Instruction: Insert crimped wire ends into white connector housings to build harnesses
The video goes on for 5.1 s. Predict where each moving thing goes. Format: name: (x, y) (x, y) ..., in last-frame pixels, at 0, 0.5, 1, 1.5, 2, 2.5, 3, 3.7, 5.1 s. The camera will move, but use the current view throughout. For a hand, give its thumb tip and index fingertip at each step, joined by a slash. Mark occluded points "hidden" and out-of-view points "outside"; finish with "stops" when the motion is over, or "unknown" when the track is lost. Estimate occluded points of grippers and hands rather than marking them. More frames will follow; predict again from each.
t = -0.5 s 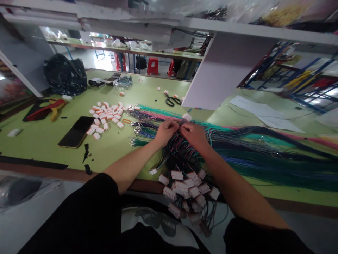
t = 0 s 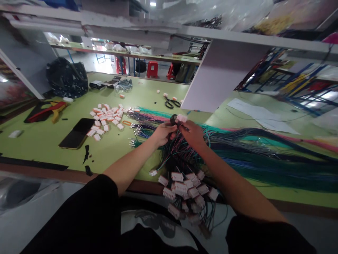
black tape roll: (174, 120) (169, 122) (172, 127) (174, 133) (178, 124) (174, 129) (180, 137) (174, 129) hidden
wire harness with white connector: (182, 119) (181, 119) (186, 119) (188, 125) (193, 124) (194, 119) (184, 118) (174, 113) (168, 113)
left hand: (179, 126)/(175, 125) (180, 128)/(174, 127) (180, 130)/(176, 128) (181, 121)/(180, 129) (177, 134)/(177, 132) (185, 137)/(181, 130) (176, 130)/(174, 132) (172, 128)/(170, 129) (165, 128)/(167, 125)
right hand: (179, 126)/(175, 128) (176, 129)/(173, 125) (180, 124)/(182, 126) (179, 127)/(181, 130) (178, 126)/(181, 131) (180, 122)/(183, 128) (176, 125)/(179, 123) (173, 132)/(165, 128) (170, 132)/(167, 134)

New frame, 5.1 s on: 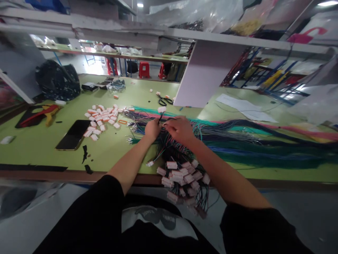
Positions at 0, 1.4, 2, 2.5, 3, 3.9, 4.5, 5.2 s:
wire harness with white connector: (162, 110) (179, 133) hidden hidden hidden hidden hidden hidden
white and orange connector housing: hidden hidden hidden hidden (93, 130) (137, 129) (137, 131) (138, 139)
left hand: (160, 125)/(161, 121) (167, 158)/(170, 149) (183, 182)/(175, 155) (194, 196)/(184, 157) (98, 136)/(96, 133) (135, 131)/(139, 125) (139, 132)/(139, 129) (142, 136)/(141, 137)
right hand: (165, 127)/(162, 129) (158, 120)/(156, 121) (157, 141)/(150, 138) (142, 140)/(142, 142) (144, 135)/(146, 137) (144, 131)/(145, 133) (147, 134)/(146, 137) (143, 138)/(145, 143)

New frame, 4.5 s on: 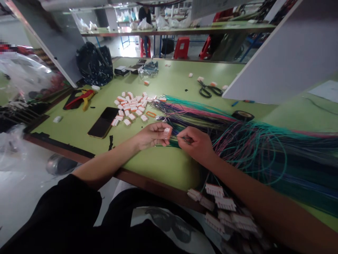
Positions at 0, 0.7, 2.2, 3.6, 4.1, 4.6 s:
white and orange connector housing: (167, 132) (168, 142) (162, 146) (164, 135) (165, 136) (166, 140)
dark green crimped wire: (176, 137) (172, 143) (171, 153) hidden hidden hidden
blue crimped wire: hidden hidden (178, 134) (173, 138) (172, 139) (171, 143)
left hand: (171, 136)/(170, 130) (174, 139)/(171, 140) (165, 154)/(163, 148) (167, 141)/(167, 133) (169, 141)/(168, 135) (171, 144)/(169, 141)
right hand: (181, 138)/(179, 142) (174, 142)/(175, 148) (183, 137)/(182, 138) (178, 141)/(178, 144) (177, 143)/(177, 147) (173, 145)/(175, 151)

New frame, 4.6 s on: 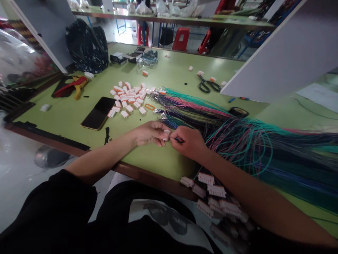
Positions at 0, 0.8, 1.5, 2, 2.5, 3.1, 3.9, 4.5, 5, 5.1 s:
white and orange connector housing: (166, 133) (162, 141) (162, 141) (164, 135) (161, 141) (160, 140) (172, 157) (168, 140) (167, 131) (167, 131)
dark green crimped wire: hidden (170, 150) (170, 149) (173, 144) (172, 145) (171, 145) (180, 163) hidden hidden hidden
blue crimped wire: (171, 136) (171, 148) (170, 148) (173, 144) (172, 145) (171, 144) (180, 162) hidden hidden hidden
left hand: (171, 137)/(169, 135) (166, 149)/(164, 144) (166, 149)/(164, 143) (168, 141)/(171, 136) (171, 132)/(169, 140) (170, 130)/(168, 138) (172, 167)/(179, 164) (172, 146)/(175, 141) (173, 137)/(169, 131) (172, 137)/(170, 129)
right hand: (172, 138)/(174, 144) (191, 131)/(186, 130) (190, 129)/(189, 131) (181, 135)/(182, 138) (183, 134)/(185, 140) (185, 133)/(189, 141) (181, 130)/(178, 131) (188, 128)/(186, 128) (192, 124)/(187, 123) (187, 126)/(182, 126)

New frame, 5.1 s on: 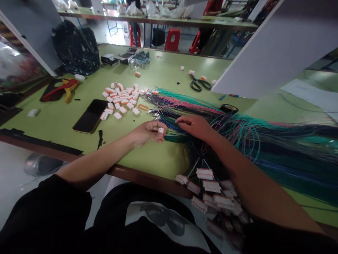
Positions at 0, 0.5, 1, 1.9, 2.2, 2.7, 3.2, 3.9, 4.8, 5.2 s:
dark crimped wire: (176, 123) (178, 126) (170, 129) (170, 130) (169, 130) (167, 133) (169, 143) hidden hidden hidden
olive crimped wire: hidden hidden hidden hidden hidden hidden hidden (183, 119) (185, 124) (161, 135)
right hand: (181, 124)/(176, 124) (181, 126)/(181, 130) (172, 132)/(169, 135) (174, 130)/(174, 135) (173, 132)/(174, 135) (168, 133)/(170, 138) (181, 123)/(179, 124) (183, 119)/(184, 120) (187, 123)/(187, 125) (162, 140)/(158, 142)

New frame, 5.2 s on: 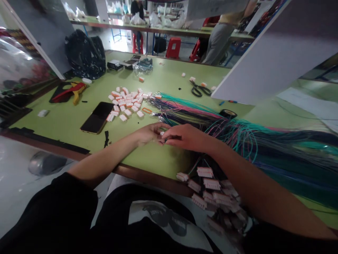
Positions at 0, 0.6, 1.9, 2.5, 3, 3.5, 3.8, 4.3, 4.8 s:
olive crimped wire: (165, 137) (172, 129) (170, 132) (169, 134) (170, 134) (172, 146) (173, 147) (172, 144) hidden
thin crimped wire: hidden hidden hidden hidden hidden hidden (185, 118) (199, 118) (169, 125)
left hand: (165, 143)/(170, 130) (167, 136)/(165, 128) (167, 136)/(167, 129) (168, 135)/(168, 133) (169, 136)/(169, 133) (168, 143)/(168, 139) (167, 143)/(168, 139) (167, 140)/(167, 135) (166, 140)/(167, 133)
right hand: (166, 141)/(162, 143) (174, 129)/(171, 131) (175, 133)/(173, 135) (172, 134)/(172, 140) (171, 135)/(170, 138) (193, 117)/(191, 121) (187, 120)/(185, 122) (200, 117)/(201, 122) (170, 127)/(164, 125)

